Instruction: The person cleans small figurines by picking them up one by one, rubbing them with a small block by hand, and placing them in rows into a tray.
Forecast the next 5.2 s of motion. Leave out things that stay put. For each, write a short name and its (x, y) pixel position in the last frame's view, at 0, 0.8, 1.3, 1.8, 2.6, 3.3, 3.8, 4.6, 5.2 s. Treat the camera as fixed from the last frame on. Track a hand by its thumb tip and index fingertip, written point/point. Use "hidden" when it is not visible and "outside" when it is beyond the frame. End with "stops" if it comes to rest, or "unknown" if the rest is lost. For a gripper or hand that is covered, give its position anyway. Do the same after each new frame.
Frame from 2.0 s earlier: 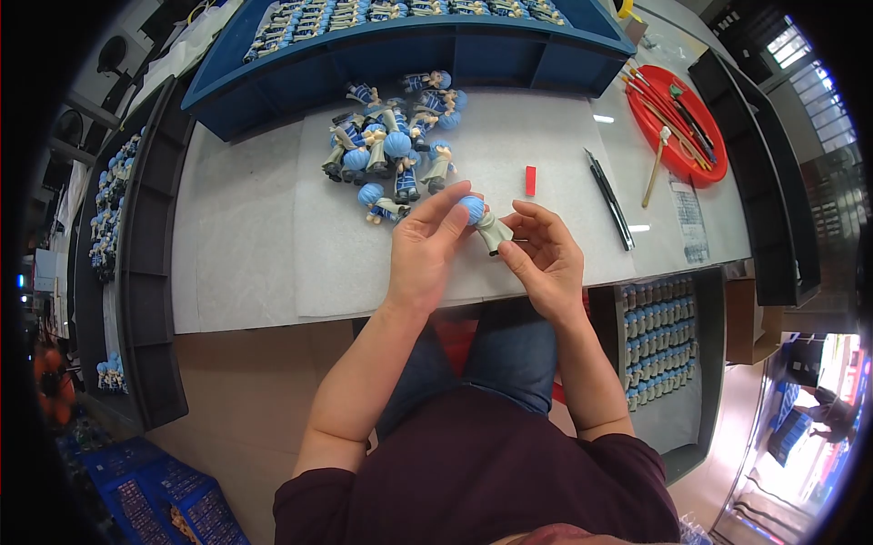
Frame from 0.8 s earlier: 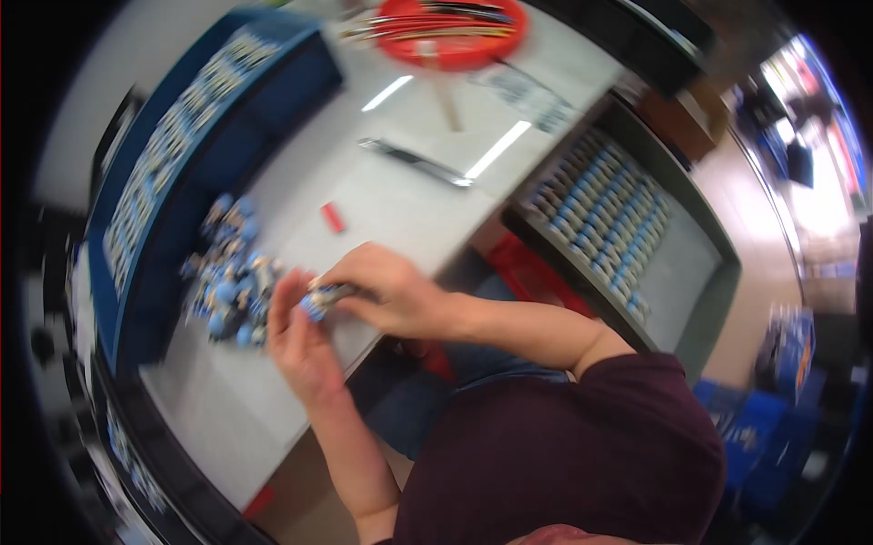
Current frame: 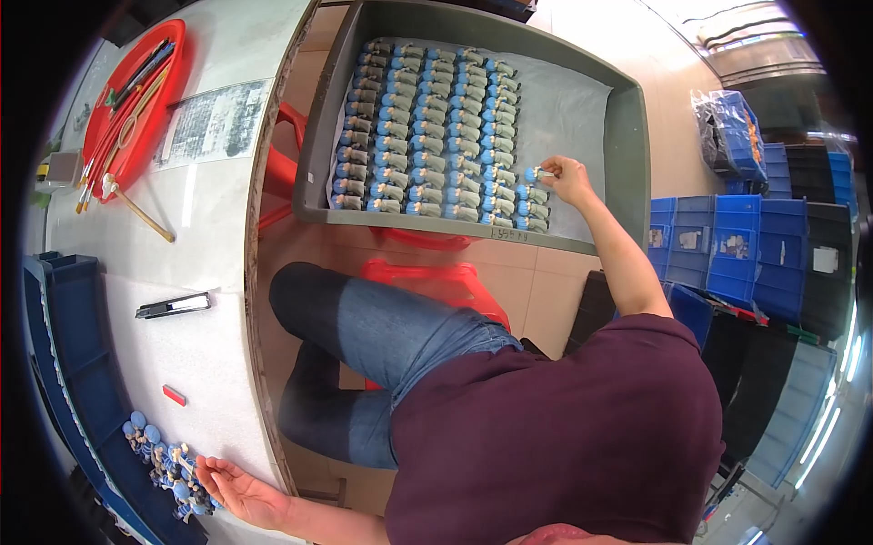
blue-haired figurine: (186, 459) (186, 459) (182, 458) (216, 474) (218, 468) (213, 467) (209, 462) (210, 462) (216, 462)
left hand: (210, 479)/(198, 464) (216, 479)/(207, 476) (227, 486)/(227, 487) (204, 503)/(195, 479) (204, 503)/(192, 479) (205, 507)/(191, 484) (209, 493)/(190, 481) (214, 493)/(188, 485) (222, 494)/(189, 485)
right hand: (544, 180)/(544, 167) (324, 204)/(306, 192) (188, 479)/(169, 457) (229, 484)/(203, 493) (218, 477)/(214, 471) (231, 481)/(201, 463) (226, 475)/(188, 463) (225, 478)/(195, 460) (225, 471)/(199, 467)

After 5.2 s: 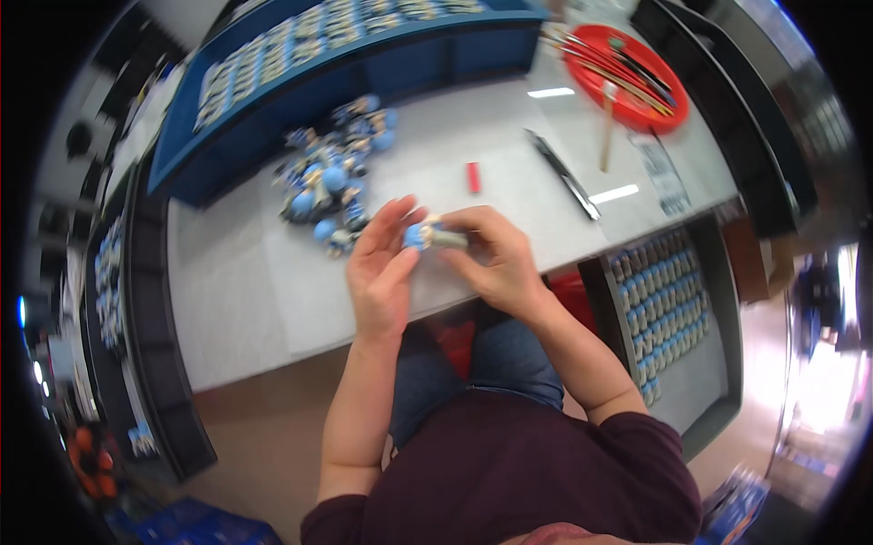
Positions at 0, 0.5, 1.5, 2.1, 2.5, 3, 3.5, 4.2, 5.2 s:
blue-haired figurine: (434, 237) (718, 320) hidden hidden hidden hidden hidden hidden hidden
blue-haired figurine: (336, 236) (336, 236) (336, 236) (340, 239) (368, 252) (375, 244) (375, 246) (382, 240) (381, 243)
left hand: (410, 250)/(394, 200) (387, 233)/(395, 207) (423, 243)/(424, 223) (309, 267)/(310, 237) (345, 261)/(341, 239) (338, 240)/(346, 214) (334, 240)/(347, 216) (339, 240)/(349, 216) (345, 248)/(343, 214)
right hand: (446, 253)/(447, 221) (711, 327)/(720, 321) (688, 339)/(695, 329) (392, 273)/(370, 255) (392, 265)/(378, 238) (393, 255)/(385, 239) (388, 264)/(381, 237) (388, 272)/(382, 230) (389, 272)/(387, 221)

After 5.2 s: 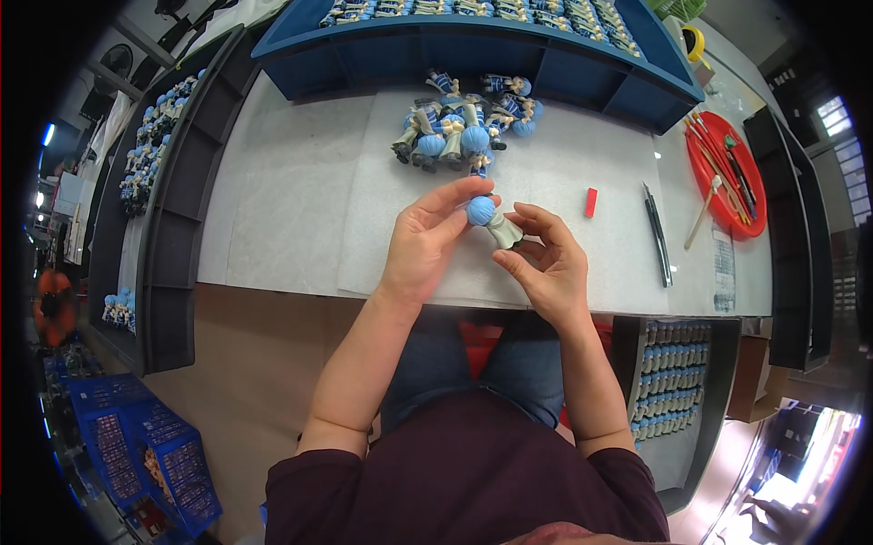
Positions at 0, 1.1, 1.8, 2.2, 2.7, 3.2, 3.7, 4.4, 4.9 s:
blue-haired figurine: (494, 222) (511, 234) (518, 246) (515, 248) (514, 249) (514, 247) (519, 259) (675, 445) (643, 450)
small red block: (591, 202) (591, 202) (591, 219) (563, 238) (538, 245) (527, 240) (561, 198) stops
left hand: (468, 211)/(480, 178) (500, 241)/(503, 205) (512, 261)/(508, 230) (506, 261)/(506, 230) (501, 263)/(508, 235) (506, 265)/(508, 237) (501, 270)/(513, 243) (512, 266)/(521, 236) (512, 264)/(526, 241)
right hand: (497, 255)/(516, 206) (545, 251)/(561, 204) (599, 227)/(594, 206) (568, 241)/(561, 226) (538, 248)/(544, 229) (537, 239)/(541, 232) (536, 269)/(534, 238) (670, 447)/(681, 444) (642, 454)/(647, 451)

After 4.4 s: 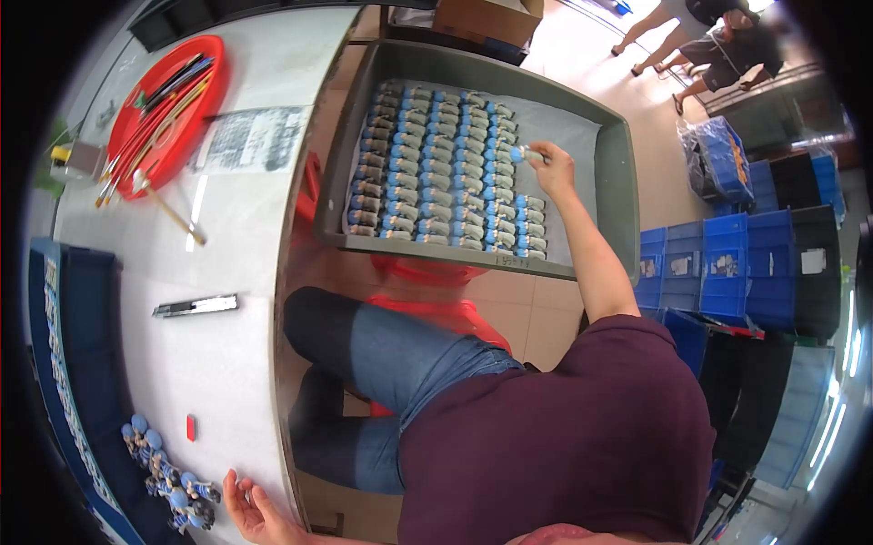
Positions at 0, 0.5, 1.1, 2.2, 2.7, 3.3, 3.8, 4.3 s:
blue-haired figurine: (528, 155) (529, 189) (530, 190) (530, 190) hidden hidden hidden hidden
left hand: (253, 488)/(229, 477) (251, 491)/(230, 480) (256, 493)/(234, 484) (249, 487)/(232, 476) (253, 502)/(217, 500) unknown
right hand: (530, 161)/(529, 145) (534, 192)/(532, 182) (371, 200)/(357, 188) (538, 181)/(533, 172) (318, 235)/(298, 216) (226, 495)/(195, 492) (228, 501)/(198, 501) (228, 501)/(199, 503)

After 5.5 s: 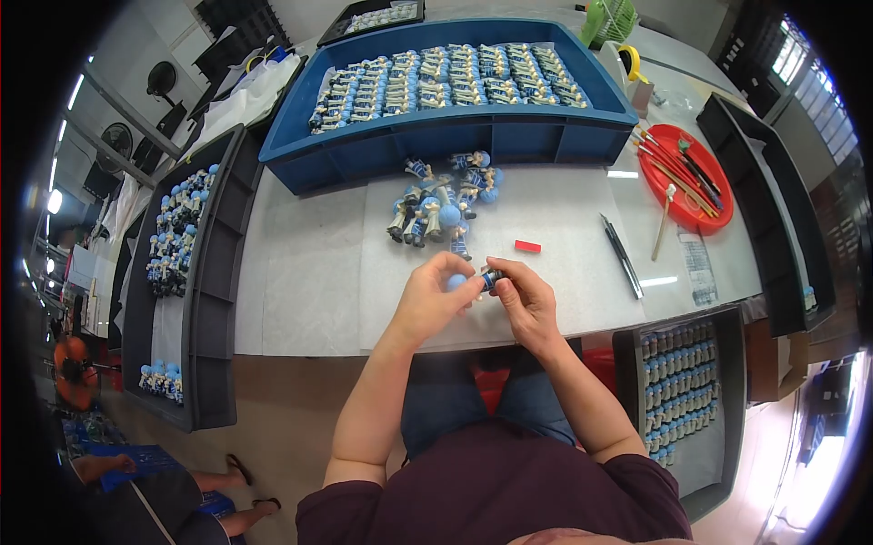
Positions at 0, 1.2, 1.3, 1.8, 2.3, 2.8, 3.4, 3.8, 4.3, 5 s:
blue-haired figurine: (472, 282) (518, 268) (519, 269) (525, 274) (522, 275) (520, 271) (539, 279) (721, 397) (677, 450) hidden
left hand: (473, 276)/(475, 258) (496, 243)/(513, 238) (498, 241)/(514, 236) (500, 248)/(517, 244) (501, 250)/(516, 242) (499, 252)/(510, 240) (511, 276)/(521, 261) (509, 273)/(520, 260) (510, 271)/(518, 260) (478, 257)/(479, 248)
right hand: (496, 286)/(493, 257) (522, 287)/(526, 266) (516, 292)/(529, 265) (528, 295)/(547, 268) (528, 295)/(544, 267) (533, 300)/(545, 266) (578, 295)/(586, 274) (716, 406)/(725, 401) (676, 455)/(681, 449) (689, 321)/(700, 308)

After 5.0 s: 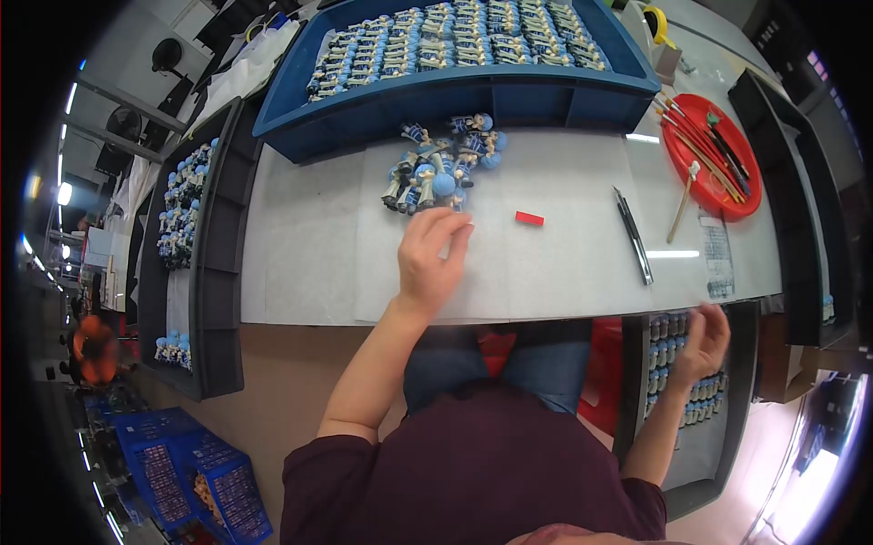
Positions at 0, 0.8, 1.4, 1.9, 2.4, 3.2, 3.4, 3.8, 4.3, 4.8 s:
blue-haired figurine: (442, 180) (481, 205) (507, 248) (505, 248) (503, 249) (503, 247) (503, 248) (504, 250) (506, 255) (493, 257)
small red block: (529, 218) (529, 218) (531, 209) (546, 224) (531, 241) (536, 245) (539, 245) (519, 249) (516, 239) (561, 208)
left hand: (469, 233)/(470, 223) (471, 224)/(469, 193) (502, 272)/(499, 241) (502, 270)/(497, 237) (506, 272)/(500, 243) (503, 273)/(499, 241) (503, 273)/(500, 240) (505, 274)/(501, 245) (503, 277)/(501, 251) (469, 238)/(484, 227)
right hand: (699, 317)/(713, 306) (512, 248)/(536, 212) (538, 218)/(536, 196) (548, 224)/(547, 212) (537, 242)/(536, 224) (532, 255)/(536, 226) (533, 252)/(536, 234) (509, 254)/(518, 237) (513, 245)/(528, 226) (510, 261)/(511, 244)

